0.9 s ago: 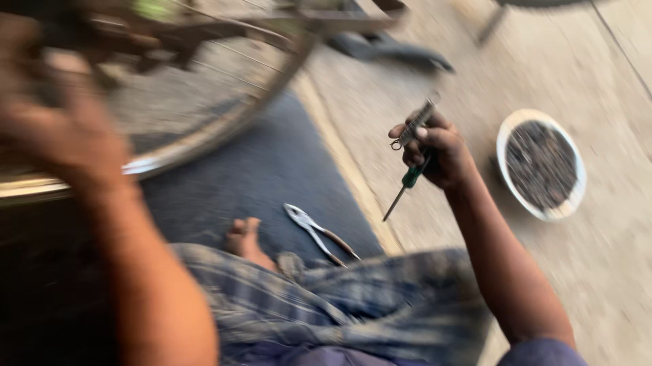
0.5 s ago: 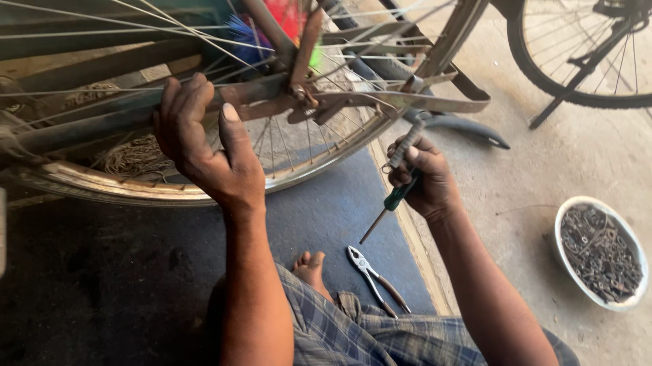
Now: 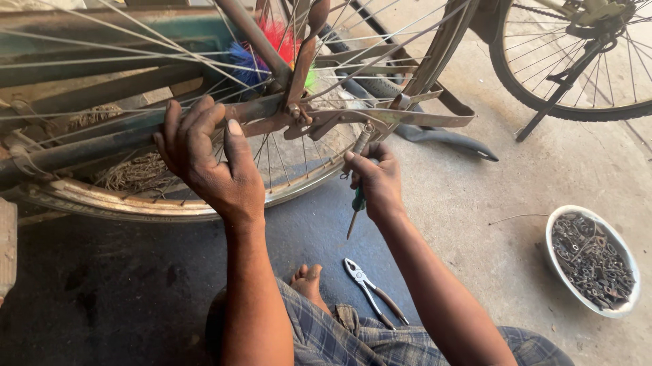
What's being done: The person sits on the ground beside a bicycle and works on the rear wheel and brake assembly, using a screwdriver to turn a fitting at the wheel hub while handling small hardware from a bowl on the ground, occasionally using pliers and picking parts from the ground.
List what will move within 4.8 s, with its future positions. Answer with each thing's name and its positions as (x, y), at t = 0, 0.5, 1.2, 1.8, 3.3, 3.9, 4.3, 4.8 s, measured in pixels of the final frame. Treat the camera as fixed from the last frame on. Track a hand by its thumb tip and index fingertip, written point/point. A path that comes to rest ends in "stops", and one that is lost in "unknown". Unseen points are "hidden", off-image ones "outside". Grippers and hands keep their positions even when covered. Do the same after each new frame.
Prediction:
green-handled screwdriver: (358, 203) (319, 185) (330, 187) (376, 170) (382, 122) (373, 101) (383, 120) (368, 94)
metal coil spring: (359, 147) hidden hidden (352, 118) (350, 114) (348, 114) stops
left hand: (232, 123)/(223, 111) (295, 147)/(291, 141) (332, 129)/(338, 118) (335, 119)/(335, 113) (334, 119)/(337, 113) (329, 119)/(333, 112) (331, 126)/(335, 118) (323, 122)/(325, 111)
right hand: (349, 154)/(359, 154) (345, 121)/(339, 131) (351, 116)/(345, 133) (428, 117)/(413, 134) (426, 138)/(415, 120) (423, 90)/(407, 83) (431, 127)/(416, 116) (422, 71)/(396, 71)

